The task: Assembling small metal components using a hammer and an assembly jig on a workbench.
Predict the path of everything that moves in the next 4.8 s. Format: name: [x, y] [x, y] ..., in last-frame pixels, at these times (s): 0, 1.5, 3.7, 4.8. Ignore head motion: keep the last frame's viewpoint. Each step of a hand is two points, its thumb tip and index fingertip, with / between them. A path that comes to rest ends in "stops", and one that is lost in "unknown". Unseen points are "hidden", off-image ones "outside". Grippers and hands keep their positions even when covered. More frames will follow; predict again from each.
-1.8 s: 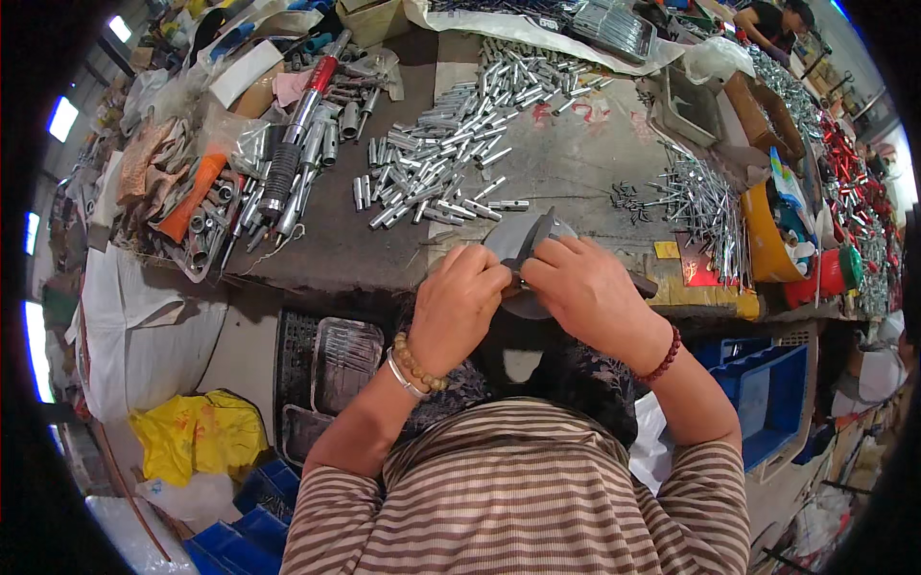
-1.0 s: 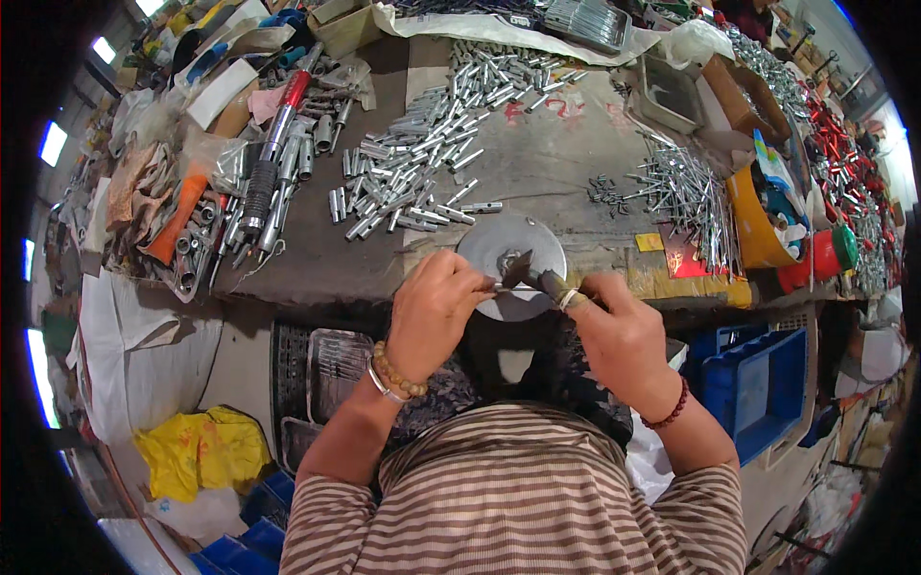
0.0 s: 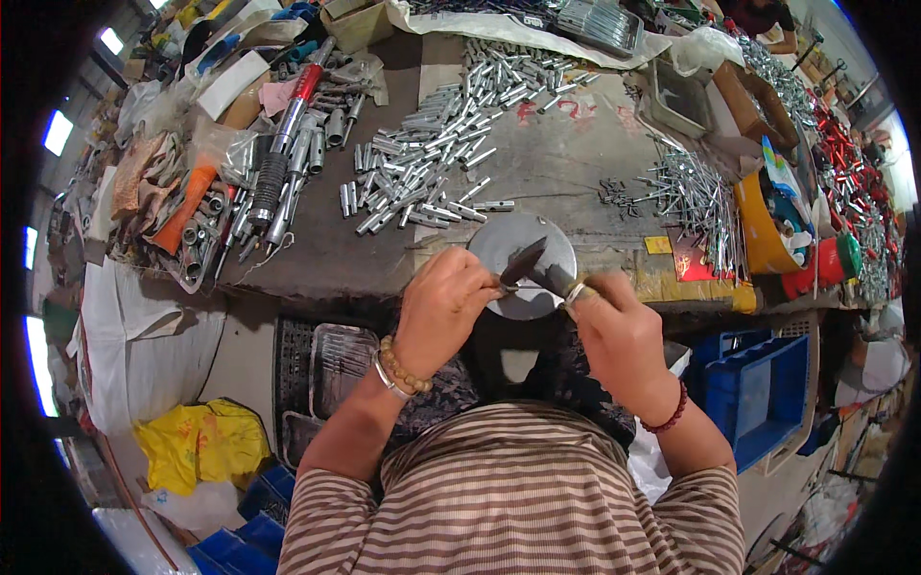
hammer with dark handle: [555, 280] [577, 268] [560, 270] [560, 270]
left hand: [492, 291]/[488, 283] [487, 295]/[485, 284] [318, 371]/[336, 369] [304, 334]/[306, 336]
right hand: [580, 312]/[569, 293] [595, 301]/[597, 282] [523, 295]/[533, 261] [514, 305]/[527, 285]

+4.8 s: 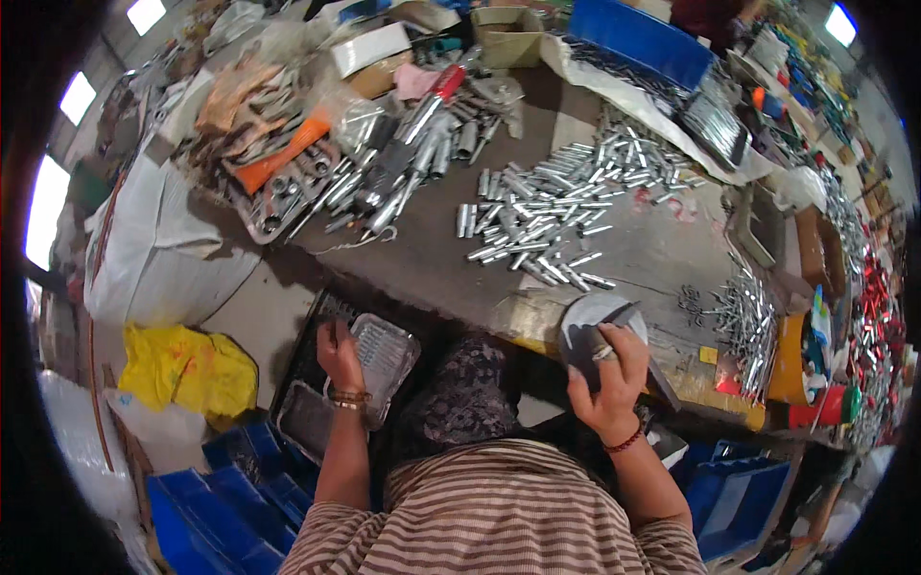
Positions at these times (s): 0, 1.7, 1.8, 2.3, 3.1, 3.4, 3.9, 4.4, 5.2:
silver metal socket: hidden [573, 335] [573, 339] [566, 341] [554, 340] [553, 340] [555, 346] [567, 344] [567, 352]
thin silver metal rod: hidden hidden hidden hidden hidden hidden hidden [611, 354] [595, 362]
left hand: [343, 322]/[343, 324] [563, 341]/[566, 333] [563, 344]/[567, 336] [564, 350]/[566, 339] [562, 349]/[563, 337] [561, 348]/[561, 336] [562, 352]/[565, 340] [564, 350]/[565, 337] [553, 353]/[559, 344]
right hand: [575, 369]/[592, 356] [734, 331]/[741, 326] [711, 320]/[714, 313] [664, 328]/[664, 311] [663, 280]/[675, 280] [696, 297]/[704, 288] [684, 342]/[682, 335] [636, 366]/[643, 358] [618, 380]/[617, 369]

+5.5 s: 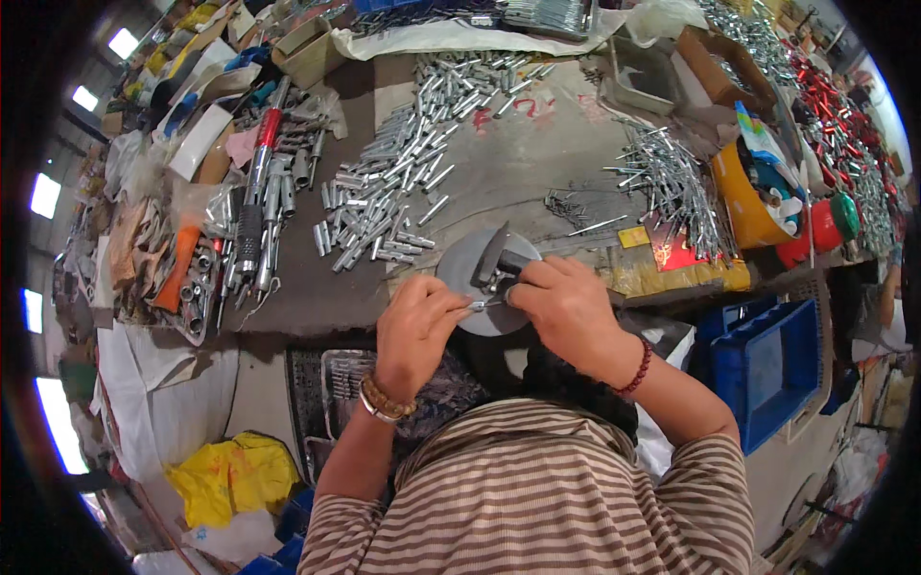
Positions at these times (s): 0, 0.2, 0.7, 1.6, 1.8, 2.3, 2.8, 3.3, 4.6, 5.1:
hammer with dark handle: [524, 267] [524, 267] [524, 267] [524, 267] [524, 267] [524, 267] [524, 267] [524, 267] [517, 297] [518, 264]
left hand: [460, 312]/[462, 301] [456, 315]/[458, 304] [457, 316]/[458, 305] [466, 312]/[464, 302] [472, 306]/[469, 301] [451, 310]/[449, 304] [434, 311]/[438, 306] [439, 311]/[443, 303] [458, 308]/[459, 293] [451, 312]/[453, 303]
right hand: [527, 309]/[520, 302] [544, 292]/[537, 285] [587, 216]/[596, 211] [503, 305]/[504, 293] [508, 303]/[506, 293] [484, 309]/[481, 294] [471, 320]/[469, 306] [473, 321]/[473, 311] [546, 323]/[521, 306] [524, 295]/[514, 273]

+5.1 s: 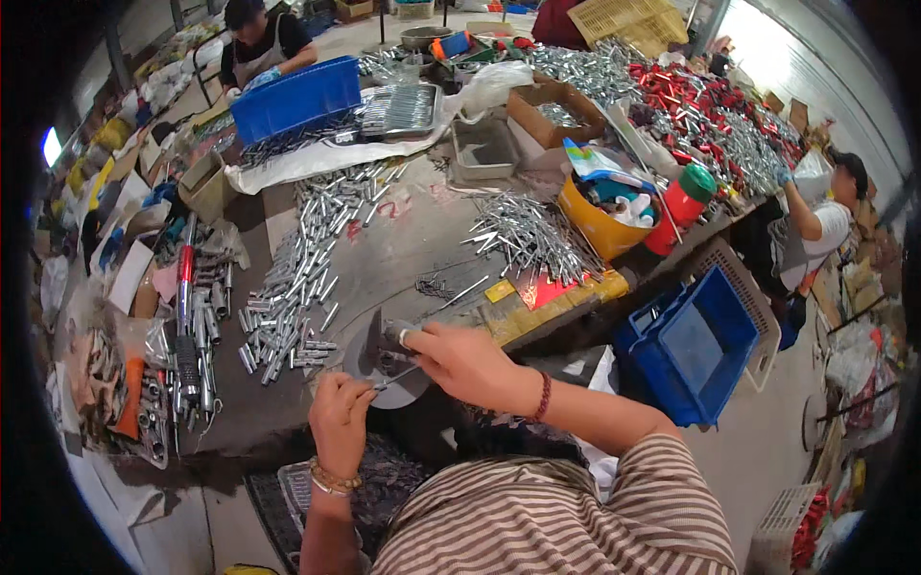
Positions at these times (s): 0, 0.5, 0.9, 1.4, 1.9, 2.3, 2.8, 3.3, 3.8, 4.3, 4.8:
silver metal socket: [376, 387] [375, 392] [377, 383] [373, 397] [311, 494] [334, 504] hidden hidden hidden hidden hidden
thin silver metal rod: [400, 375] [400, 391] [413, 397] [404, 425] hidden hidden hidden hidden hidden hidden hidden
silver metal socket: hidden hidden hidden hidden hidden hidden hidden [307, 334] [337, 303] [374, 379] [386, 381]
thin silver metal rod: [465, 292] [465, 292] [465, 292] [465, 292] [465, 292] [465, 292] [470, 291] [475, 290] [438, 328] [396, 372] [403, 374]
left hand: [370, 395]/[368, 387] [365, 399]/[362, 391] [367, 395]/[358, 375] [379, 414]/[358, 392] [320, 493]/[306, 492] [338, 499]/[332, 499] [286, 510]/[285, 511] [307, 344]/[300, 333] [333, 314]/[334, 301] [371, 387]/[371, 379] [380, 389]/[375, 381]
right hand: [423, 363]/[409, 348] [427, 395]/[421, 383] [438, 411]/[448, 394] [423, 450]/[427, 434] [434, 363]/[427, 350] [438, 356]/[432, 346] [429, 387]/[435, 388] [499, 281]/[492, 273] [456, 309]/[452, 288] [412, 380]/[405, 366] [432, 373]/[430, 366]

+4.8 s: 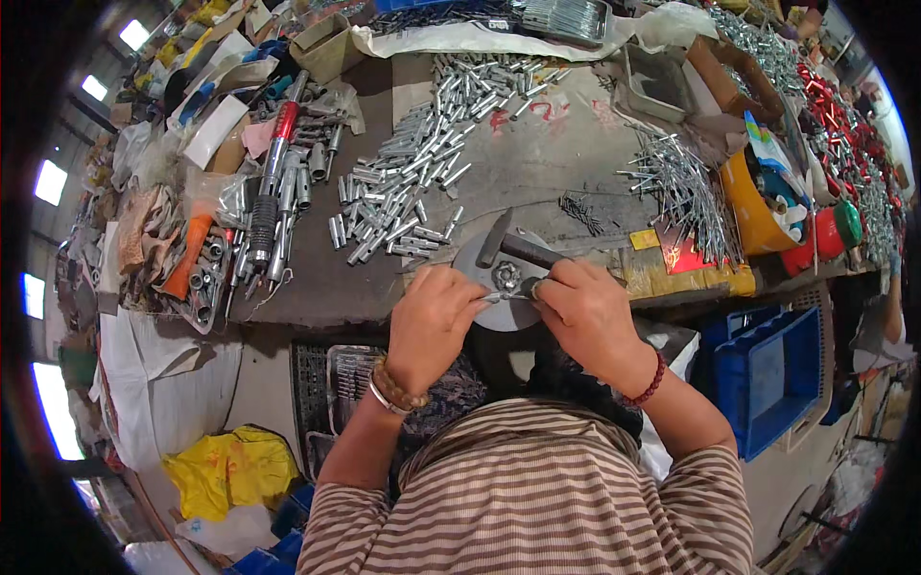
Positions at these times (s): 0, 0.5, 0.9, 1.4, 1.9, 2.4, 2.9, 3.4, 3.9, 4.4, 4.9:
hammer with dark handle: [538, 254] [538, 254] [538, 254] [538, 254] [538, 254] [538, 254] [538, 254] [538, 254] [538, 254] [538, 250] [547, 300]
left hand: [481, 305]/[478, 294] [475, 304]/[476, 292] [474, 307]/[474, 300] [473, 309]/[474, 297] [465, 310]/[465, 301] [451, 307]/[457, 298] [450, 301]/[453, 284] [456, 301]/[455, 291] [454, 302]/[450, 295] [474, 304]/[475, 293] [476, 305]/[476, 295]
right hand: [544, 305]/[546, 297] [539, 301]/[538, 296] [526, 309]/[522, 303] [629, 234]/[640, 224] [526, 274]/[520, 256] [478, 305]/[477, 283] [468, 306]/[462, 283] [472, 310]/[463, 284] [504, 306]/[507, 295] [572, 272]/[568, 252] [578, 336]/[577, 332]

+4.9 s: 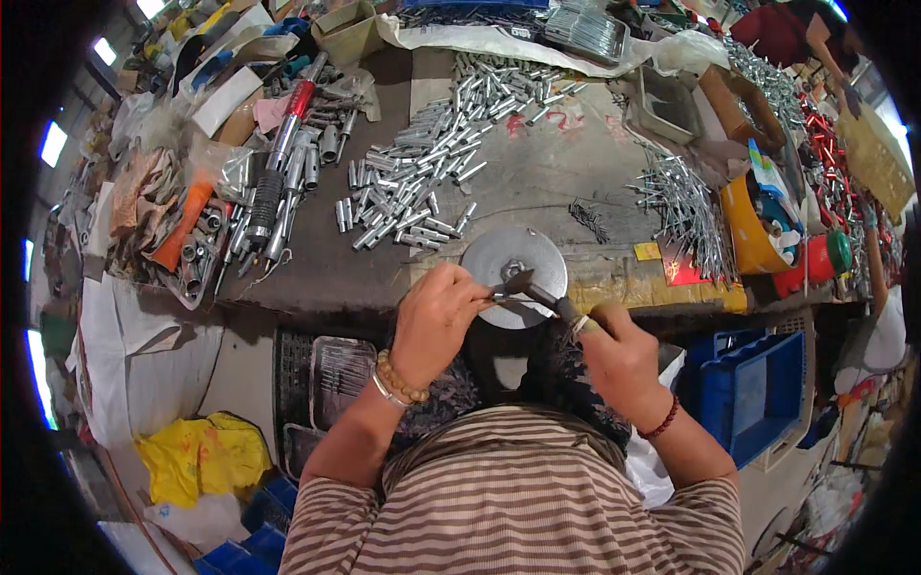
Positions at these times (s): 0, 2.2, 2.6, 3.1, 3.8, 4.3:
hammer with dark handle: [553, 302] [546, 259] stops
silver metal socket: [497, 298] [331, 373] [349, 388] hidden hidden hidden
silver metal socket: hidden hidden hidden hidden [451, 224] [476, 297]
left hand: [481, 301]/[482, 292] [354, 371]/[337, 364] [354, 385]/[345, 384] [295, 337]/[295, 337] [458, 232]/[450, 224] [482, 306]/[474, 291]
right hand: [580, 340]/[580, 335] [558, 299]/[556, 273] [564, 289]/[560, 269] [536, 310]/[534, 308] [639, 233]/[642, 228] [654, 227]/[653, 222]

